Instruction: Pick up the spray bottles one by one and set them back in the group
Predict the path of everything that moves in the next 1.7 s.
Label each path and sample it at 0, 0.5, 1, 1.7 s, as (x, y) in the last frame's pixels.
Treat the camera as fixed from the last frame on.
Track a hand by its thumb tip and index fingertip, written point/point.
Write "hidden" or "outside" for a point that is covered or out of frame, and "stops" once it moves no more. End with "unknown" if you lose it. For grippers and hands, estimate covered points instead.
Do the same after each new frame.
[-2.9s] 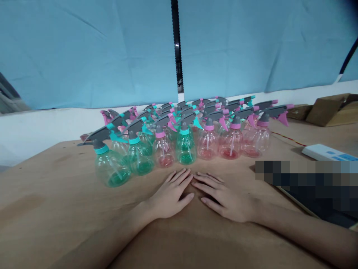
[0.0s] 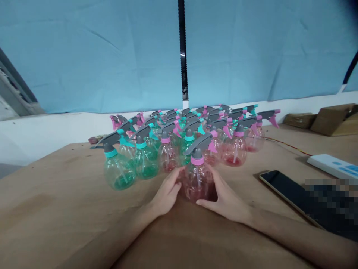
pink spray bottle with grey head: (197, 176) (188, 181) stops
left hand: (179, 184)/(187, 168) (201, 159)/(209, 140) (189, 154)/(200, 146) (190, 156)/(203, 147)
right hand: (199, 200)/(205, 163) (206, 198)/(195, 179) (208, 196)/(197, 181) (208, 196)/(197, 184)

